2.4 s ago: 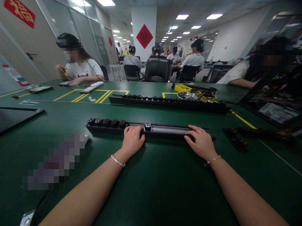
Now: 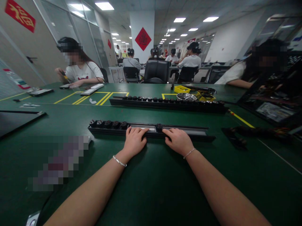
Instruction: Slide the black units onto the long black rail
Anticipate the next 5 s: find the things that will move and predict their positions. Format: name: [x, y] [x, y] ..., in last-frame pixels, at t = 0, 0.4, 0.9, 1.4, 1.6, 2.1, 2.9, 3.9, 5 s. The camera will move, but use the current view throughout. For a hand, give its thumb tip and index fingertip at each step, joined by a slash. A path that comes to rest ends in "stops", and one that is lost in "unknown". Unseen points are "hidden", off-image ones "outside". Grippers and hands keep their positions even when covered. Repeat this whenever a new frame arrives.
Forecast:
black square socket unit: [159, 128] [163, 128] [166, 128] [169, 129] [169, 129] [174, 129] [177, 129] [179, 129] [184, 130]
right hand: [167, 137]/[163, 131] [169, 136]/[165, 131] [168, 131]/[169, 127] [165, 129]/[167, 126] [167, 129]/[168, 126] [171, 129]/[173, 126] [175, 129]/[176, 126] [176, 129]/[178, 128] [181, 129]/[182, 128]

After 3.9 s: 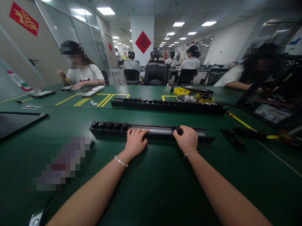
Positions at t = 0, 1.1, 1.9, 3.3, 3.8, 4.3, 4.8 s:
black square socket unit: [179, 131] [184, 131] [187, 131] [194, 131] [197, 132] [198, 132] [200, 132]
right hand: [176, 130]/[178, 129] [181, 131]/[182, 129] [184, 131]/[186, 129] [191, 131]/[192, 130] [194, 131]/[195, 130] [193, 131]/[196, 130] [195, 132]/[198, 128]

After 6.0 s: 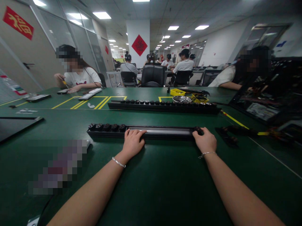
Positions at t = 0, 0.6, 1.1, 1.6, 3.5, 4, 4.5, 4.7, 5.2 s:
black square socket unit: [200, 131] [203, 131] [205, 132] [208, 132] [245, 143] [244, 143] stops
left hand: [142, 139]/[146, 132] [142, 139]/[146, 132] [142, 138]/[146, 132] [142, 138]/[146, 132] [142, 139]/[146, 132] [141, 136]/[143, 130] [128, 132]/[121, 125] [128, 132]/[121, 124] [128, 132]/[124, 127]
right hand: [195, 131]/[198, 129] [198, 131]/[202, 130] [200, 132]/[203, 130] [203, 132]/[206, 130] [241, 143]/[247, 143] [229, 131]/[234, 124] [180, 138]/[181, 134] stops

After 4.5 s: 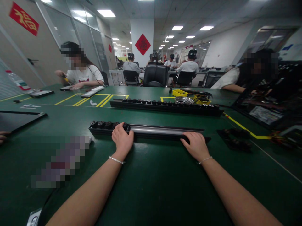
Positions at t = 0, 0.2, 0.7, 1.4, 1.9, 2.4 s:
black square socket unit: [126, 127] [126, 127] [127, 127] [130, 127] [131, 127] [134, 128]
left hand: [129, 130]/[123, 123] [129, 130]/[123, 123] [130, 131]/[125, 125] [131, 131]/[126, 125] [131, 131]/[128, 127] [132, 131]/[131, 128]

